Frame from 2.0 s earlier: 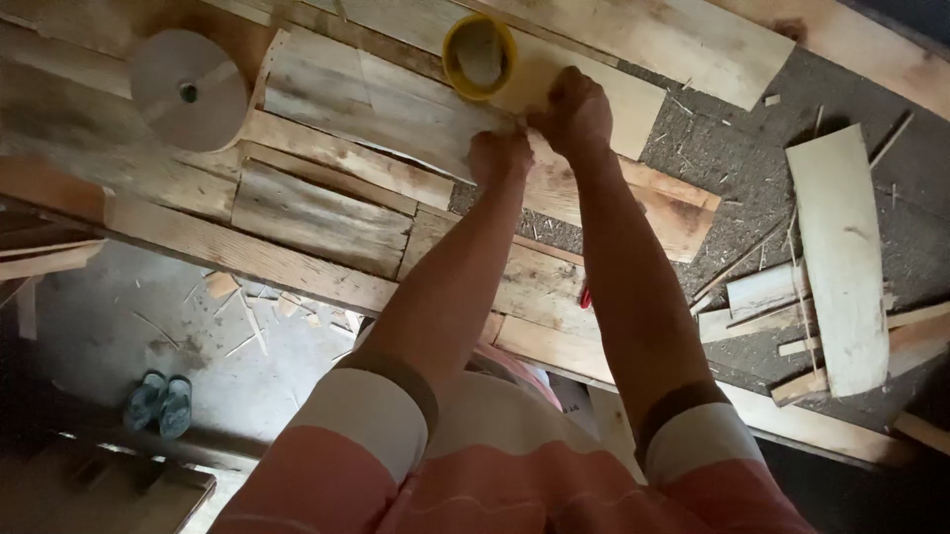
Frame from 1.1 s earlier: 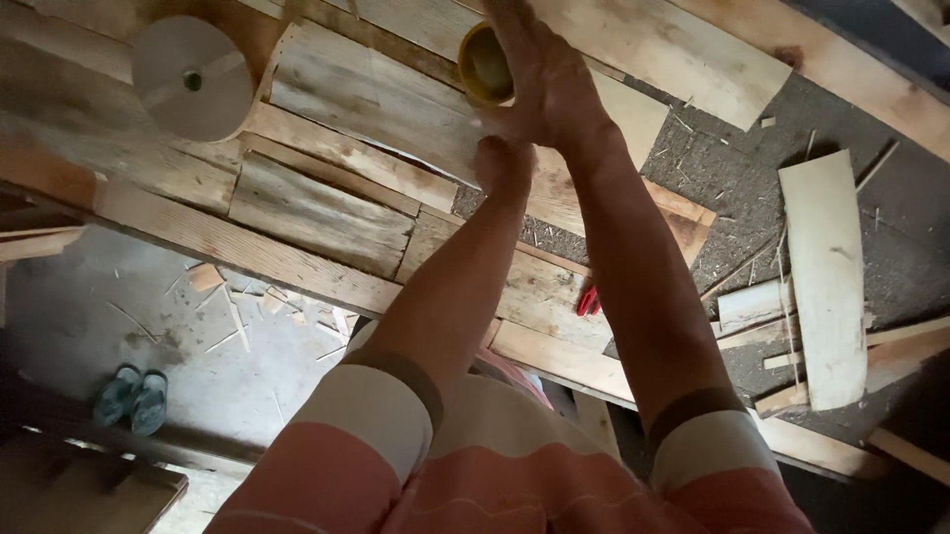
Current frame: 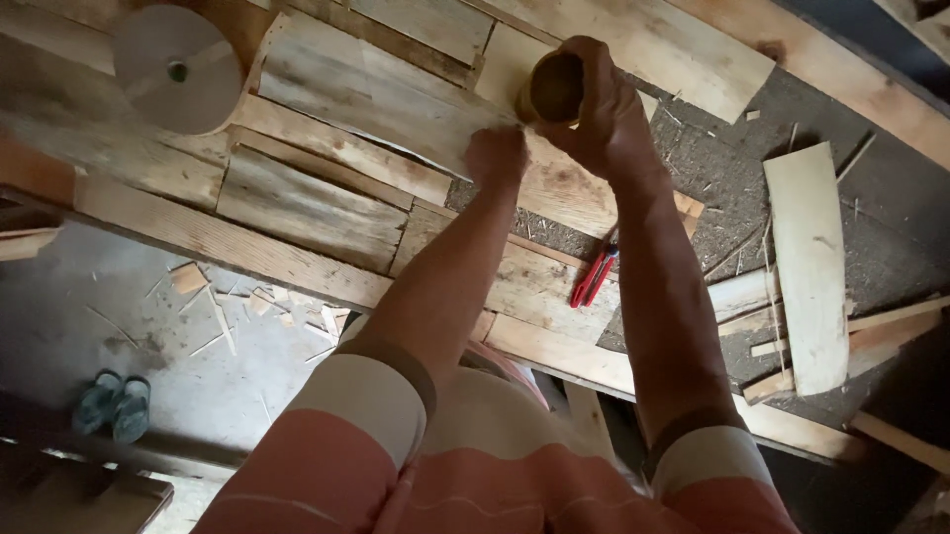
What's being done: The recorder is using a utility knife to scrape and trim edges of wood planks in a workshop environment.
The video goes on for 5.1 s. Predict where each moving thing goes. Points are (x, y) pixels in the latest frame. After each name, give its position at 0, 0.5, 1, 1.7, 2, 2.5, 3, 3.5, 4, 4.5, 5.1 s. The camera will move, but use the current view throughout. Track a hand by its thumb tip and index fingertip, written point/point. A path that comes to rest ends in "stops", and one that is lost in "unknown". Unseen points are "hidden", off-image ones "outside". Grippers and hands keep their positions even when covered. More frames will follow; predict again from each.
red utility knife: (597, 270) (597, 270) (597, 270) (630, 252) (600, 214) (577, 162) (569, 156) (569, 155) (599, 240) (562, 274) (567, 259)
left hand: (517, 144)/(510, 147) (518, 120)/(526, 141) (512, 122)/(525, 141) (525, 138)/(528, 147) (524, 135)/(526, 144) (525, 138)/(523, 148) (523, 136)/(530, 147) (517, 144)/(526, 151) (501, 128)/(521, 142) (482, 145)/(486, 137) (377, 103)/(445, 146)
right hand: (531, 116)/(566, 45) (530, 123)/(557, 53) (542, 154)/(597, 59) (605, 256)/(621, 266) (596, 216)/(589, 212) (582, 158)/(570, 153) (579, 156)/(564, 148) (583, 164)/(568, 153) (606, 237)/(596, 240) (567, 272)/(569, 263) (467, 146)/(454, 139)

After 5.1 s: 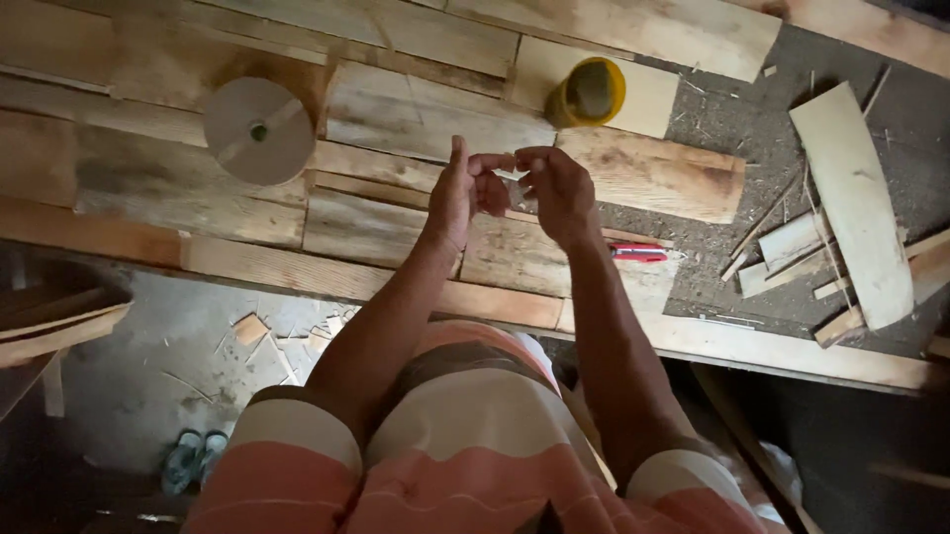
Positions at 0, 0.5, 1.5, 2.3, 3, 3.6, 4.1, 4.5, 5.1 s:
small strip of paper tape: (512, 188) (465, 144) (428, 6) outside (446, 1) outside outside hidden hidden
left hand: (454, 140)/(512, 165) (443, 120)/(474, 155) (400, 32)/(406, 3) (412, 30)/outside (418, 34)/(425, 12) (431, 32)/outside (428, 34)/outside (431, 31)/outside (423, 37)/outside
right hand: (536, 162)/(521, 158) (474, 146)/(477, 144) (460, 9)/(454, 0) (476, 5)/outside (486, 7)/outside (487, 14)/(479, 3) (480, 3)/outside (484, 2)/outside outside

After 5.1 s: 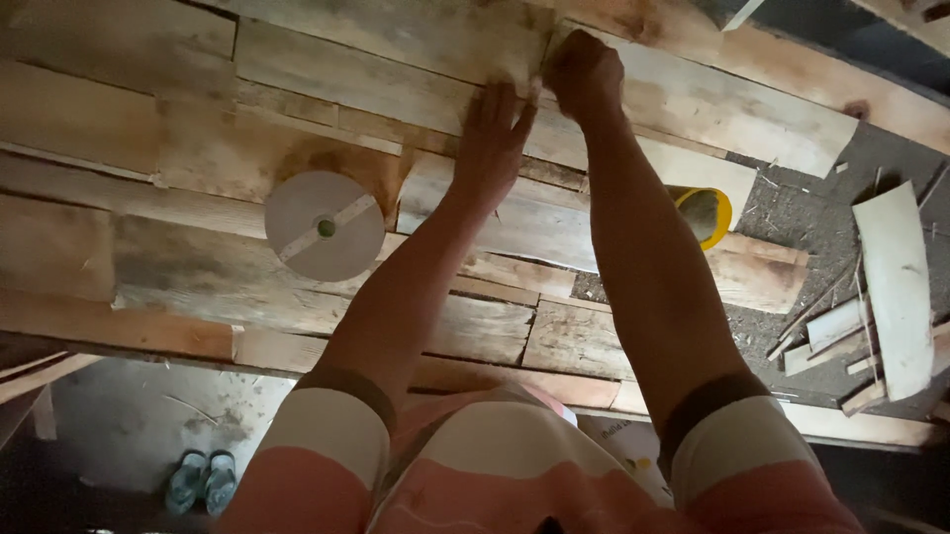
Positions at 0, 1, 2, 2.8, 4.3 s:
left hand: (513, 138)/(532, 88) (506, 126)/(525, 92) (528, 118)/(543, 83) (608, 174)/(616, 118) (518, 352)/(519, 332)
right hand: (560, 72)/(571, 67) (538, 104)/(564, 61) (542, 361)/(549, 345) (590, 389)/(599, 373) (631, 390)/(633, 385)

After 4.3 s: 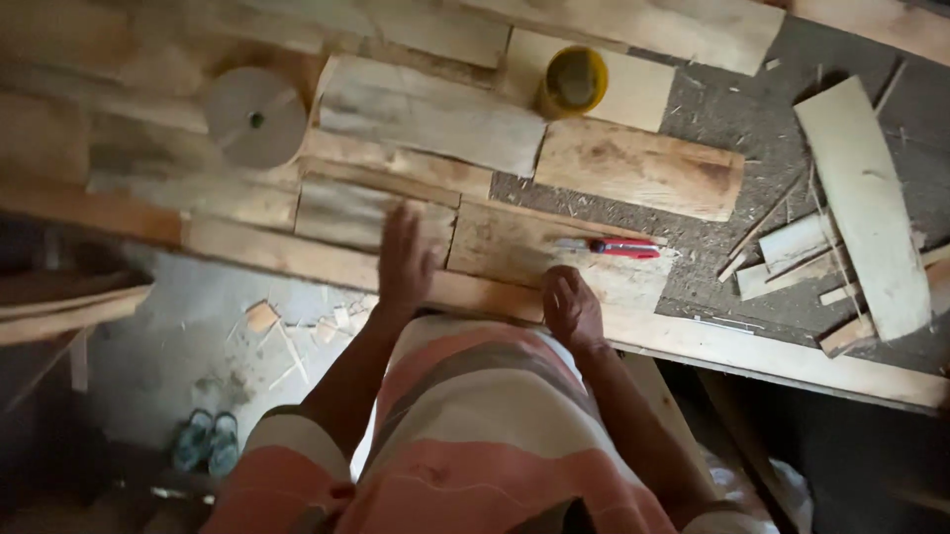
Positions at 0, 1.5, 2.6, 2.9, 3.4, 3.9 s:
red utility knife: (613, 246) (613, 246) (619, 260) (621, 270) (612, 284) (621, 287)
left hand: (427, 242)/(417, 211) (507, 245)/(492, 200) (541, 299)/(515, 256) (543, 298)/(518, 255) (539, 300)/(527, 258) (579, 257)/(566, 203)
right hand: (548, 288)/(547, 280) (591, 382)/(599, 375) (637, 275)/(631, 251) (644, 287)/(633, 271) (622, 312)/(627, 288) (621, 335)/(643, 311)

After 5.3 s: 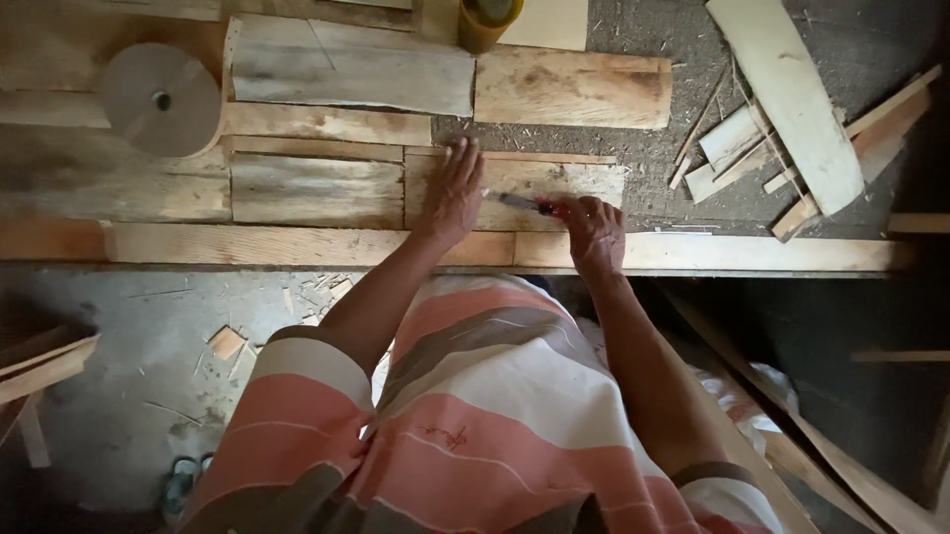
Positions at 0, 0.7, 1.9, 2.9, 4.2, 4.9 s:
red utility knife: (543, 206) (577, 205) (534, 117) (593, 160) (541, 131) (539, 130)
left hand: (488, 188)/(478, 148) (480, 142)/(483, 121) (503, 99)/(507, 101) (526, 114)/(522, 106) (521, 76)/(512, 92) (527, 107)/(520, 114)
right hand: (564, 218)/(556, 199) (595, 208)/(599, 207) (555, 119)/(546, 111) (611, 158)/(592, 162) (565, 132)/(545, 120) (564, 132)/(544, 119)

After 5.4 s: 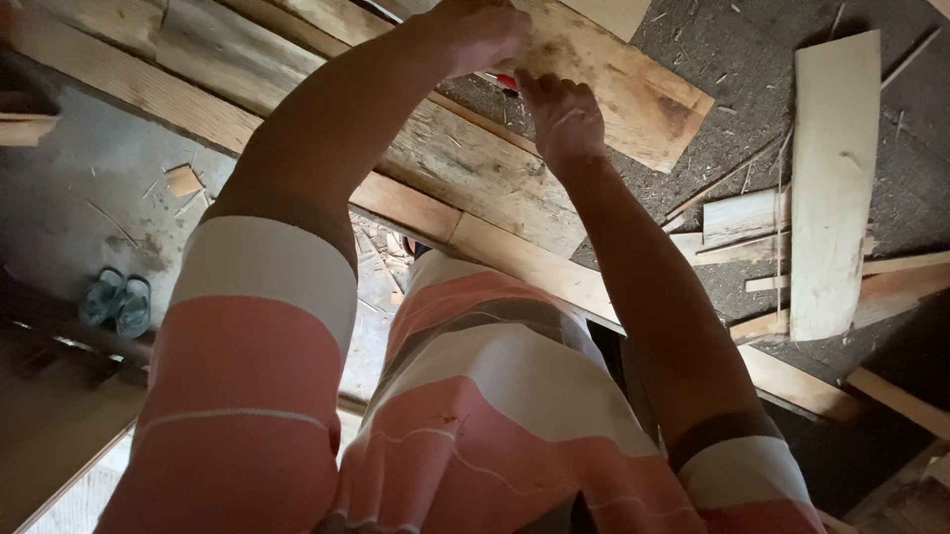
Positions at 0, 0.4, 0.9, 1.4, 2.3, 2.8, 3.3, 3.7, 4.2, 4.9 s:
red utility knife: (506, 80) (502, 80) (504, 89) (518, 103) (573, 140) (597, 149) (622, 166) (644, 178) (657, 185) (678, 201)
left hand: (514, 40)/(500, 48) (509, 50)/(505, 44) (501, 61)/(507, 40) (485, 66)/(494, 44) (467, 60)/(488, 40) (467, 58)/(481, 51) (471, 57)/(487, 45) (459, 64)/(482, 44) (455, 60)/(470, 47) (470, 69)/(481, 51)
right hand: (541, 98)/(523, 75) (535, 99)/(526, 77) (535, 116)/(521, 85) (552, 129)/(539, 102) (603, 159)/(589, 138) (629, 172)/(611, 143) (658, 187)/(637, 162) (672, 206)/(649, 179) (680, 203)/(662, 181) (702, 212)/(694, 193)

